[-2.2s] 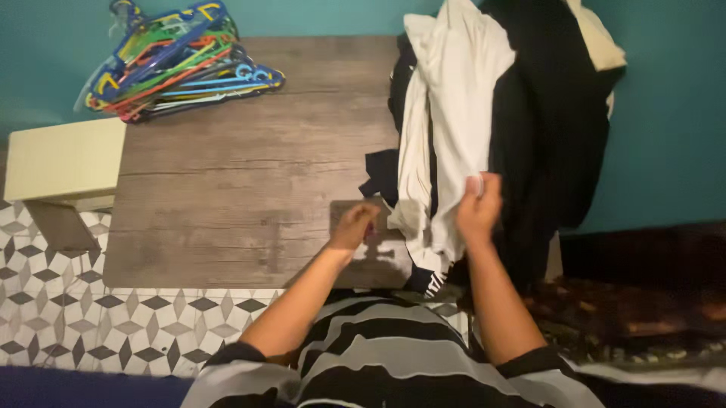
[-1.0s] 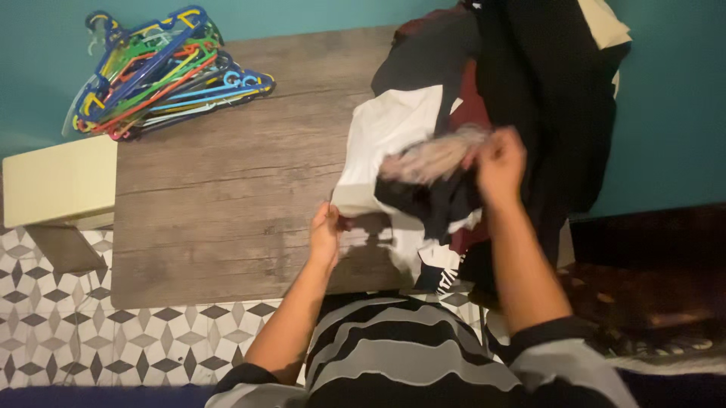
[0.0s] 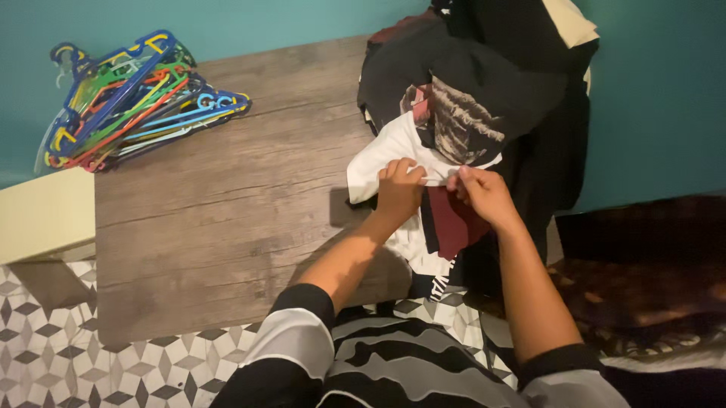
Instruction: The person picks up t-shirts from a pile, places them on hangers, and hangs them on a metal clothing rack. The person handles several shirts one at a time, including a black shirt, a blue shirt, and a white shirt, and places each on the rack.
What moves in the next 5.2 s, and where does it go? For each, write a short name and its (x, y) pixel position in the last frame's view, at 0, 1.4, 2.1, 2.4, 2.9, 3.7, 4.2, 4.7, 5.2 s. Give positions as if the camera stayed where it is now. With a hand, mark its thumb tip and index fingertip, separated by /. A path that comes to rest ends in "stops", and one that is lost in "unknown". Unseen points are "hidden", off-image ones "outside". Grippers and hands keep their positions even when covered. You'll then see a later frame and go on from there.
white Batman t-shirt: (391, 159) (285, 222) (261, 272) (258, 275) (265, 274) (287, 279) (280, 292) (247, 305) (297, 312)
left hand: (424, 184)/(425, 173) (326, 247)/(315, 227) (256, 289)/(255, 297) (222, 269)/(189, 284) (188, 318)/(198, 298) (272, 280)/(247, 257) (221, 293)/(225, 272) (164, 303)/(140, 270) (297, 293)/(294, 284)
right hand: (460, 169)/(454, 184) (367, 246)/(360, 221) (338, 262)/(337, 232) (326, 282)/(320, 274) (328, 281)/(333, 277) (328, 290)/(335, 270) (357, 292)/(362, 278) (354, 273)/(356, 267) (280, 330)/(266, 309)

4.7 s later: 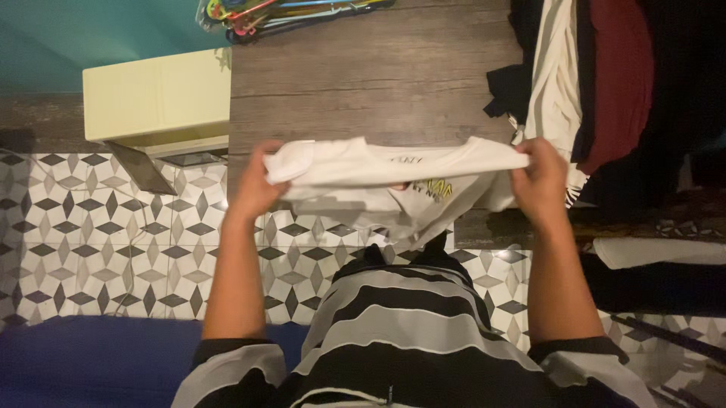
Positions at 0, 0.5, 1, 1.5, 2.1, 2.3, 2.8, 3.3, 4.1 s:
white Batman t-shirt: (397, 181) (439, 199) (466, 186) (424, 180) (423, 185) (429, 184) (442, 145) (444, 130) (390, 133)
left hand: (294, 186)/(280, 149) (398, 209)/(392, 203) (412, 208)/(416, 203) (303, 158)/(297, 158) (299, 160)/(295, 161) (302, 163)/(297, 164) (258, 99)/(255, 93) (304, 98)/(294, 93) (349, 210)/(340, 186)
right hand: (510, 158)/(520, 149) (474, 175)/(474, 147) (511, 152)/(532, 135) (572, 147)/(573, 147) (554, 168)/(558, 173) (577, 169)/(574, 175) (624, 148)/(624, 159) (600, 102)/(603, 99) (432, 211)/(443, 185)

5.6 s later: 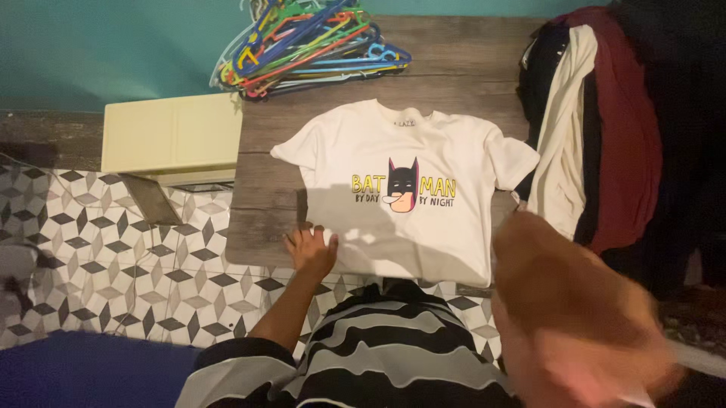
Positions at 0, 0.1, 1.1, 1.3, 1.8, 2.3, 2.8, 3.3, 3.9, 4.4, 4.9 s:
white Batman t-shirt: (400, 190) (400, 190) (399, 149) (408, 162) (400, 150) (398, 158) (403, 175) (403, 175) (403, 175) (403, 175) (401, 192)
blue plastic hanger: (289, 36) (289, 36) (289, 36) (289, 36) (289, 36) (289, 36) (289, 36) outside (397, 78) (453, 102) (472, 120)
left hand: (335, 239)/(321, 231) (337, 235)/(327, 229) (339, 168)/(326, 155) (327, 156)/(309, 142) (307, 124)/(295, 125) (279, 131)/(269, 131) (302, 49)/(268, 23) (297, 59)/(274, 29) (355, 139)/(348, 110) (403, 161)/(404, 132) (373, 116)/(376, 106)
right hand: (522, 345)/(539, 324) (533, 379)/(579, 359) (443, 117)/(453, 108) (432, 86)/(437, 82) (467, 109)/(471, 107) (465, 104)/(472, 100) (382, 119)/(384, 103) (378, 120)/(381, 107) (484, 108)/(465, 104) (424, 163)/(436, 111) (450, 164)/(464, 123)

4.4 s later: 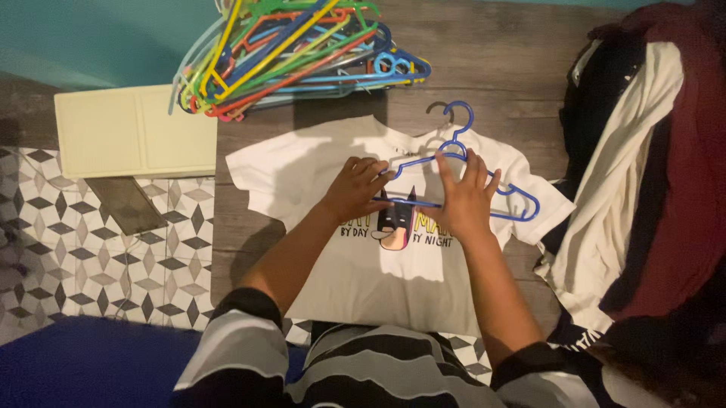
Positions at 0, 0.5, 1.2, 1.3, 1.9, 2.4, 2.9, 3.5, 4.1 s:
white Batman t-shirt: (391, 227) (392, 224) (395, 229) (395, 228) (376, 213) (376, 220) (373, 218) (372, 218) (368, 230)
blue plastic hanger: (454, 181) (481, 190) (475, 139) (472, 134) (395, 130) (380, 134) (365, 134) (354, 138) (341, 138)
left hand: (391, 207)/(394, 174) (362, 132)/(366, 117) (363, 134)/(364, 127) (361, 130)/(363, 126) (360, 123)/(362, 107) (352, 127)/(353, 116) (347, 123)/(344, 118) (347, 122)/(348, 115) (327, 125)/(324, 117)
right hand: (417, 213)/(437, 152) (451, 211)/(474, 162) (448, 158)/(458, 113) (444, 155)/(455, 111) (377, 156)/(375, 114) (364, 169)/(364, 119) (398, 138)/(394, 126) (384, 140)/(389, 144) (439, 142)/(430, 149)

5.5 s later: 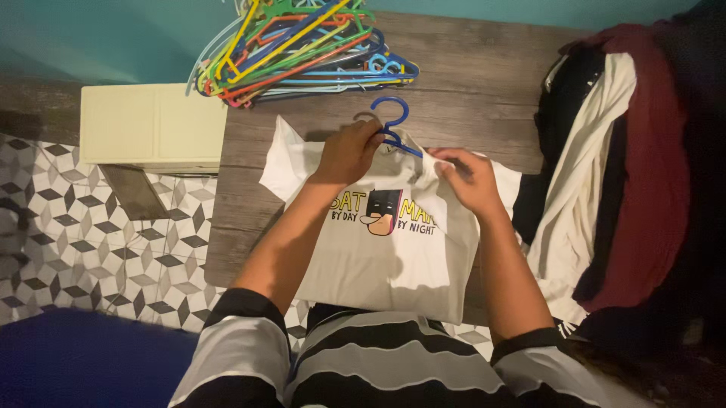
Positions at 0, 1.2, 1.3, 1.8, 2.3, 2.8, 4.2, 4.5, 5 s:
white Batman t-shirt: (383, 221) (403, 303) (405, 312) (419, 387) outside outside outside (452, 381) (473, 325)
blue plastic hanger: (383, 145) (473, 258) (477, 275) (479, 368) (441, 381) (454, 363) (456, 345) (560, 329) (644, 304)
left hand: (382, 137)/(379, 131) (338, 241)/(332, 227) (335, 255)/(329, 240) (346, 377)/(334, 346) (337, 378)/(325, 357) (341, 380)/(336, 352) (325, 359)/(318, 308) (305, 305)/(301, 260) (247, 225)/(248, 212)
right hand: (438, 163)/(435, 155) (522, 276)/(534, 265) (526, 289)/(538, 279) (536, 371)/(550, 362) outside outside/(563, 394) outside/(571, 400) (670, 407)/outside outside/(697, 407)

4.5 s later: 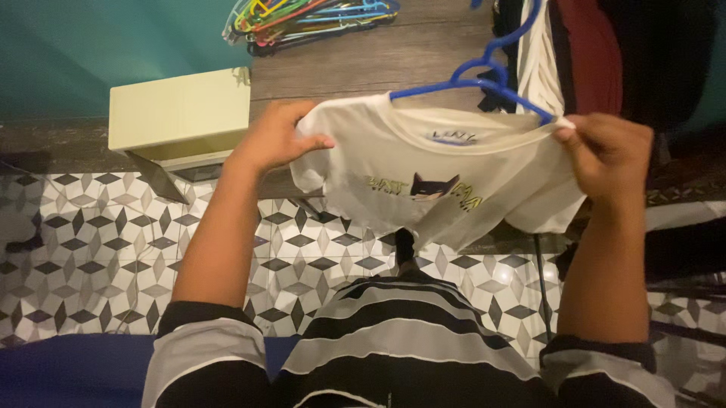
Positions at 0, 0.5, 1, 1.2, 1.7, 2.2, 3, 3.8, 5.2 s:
white Batman t-shirt: (437, 176) (449, 174) (448, 195) (450, 202) (499, 227) (586, 284) (650, 366) (696, 271) outside
blue plastic hanger: (476, 86) (543, 119) (485, 138) (481, 141) (541, 166) (621, 230) (709, 333) outside outside
left hand: (330, 145)/(323, 120) (276, 154)/(274, 151) (301, 125)/(292, 103) (393, 157)/(393, 129) (473, 153)/(466, 145) (563, 217)/(558, 205) (647, 314)/(635, 301) (701, 240)/(688, 233) outside
right hand: (557, 127)/(564, 128) (604, 176)/(604, 173) (555, 185)/(559, 176) (548, 189)/(551, 178) (604, 230)/(613, 209) (688, 314)/(702, 299) outside (725, 260)/outside outside

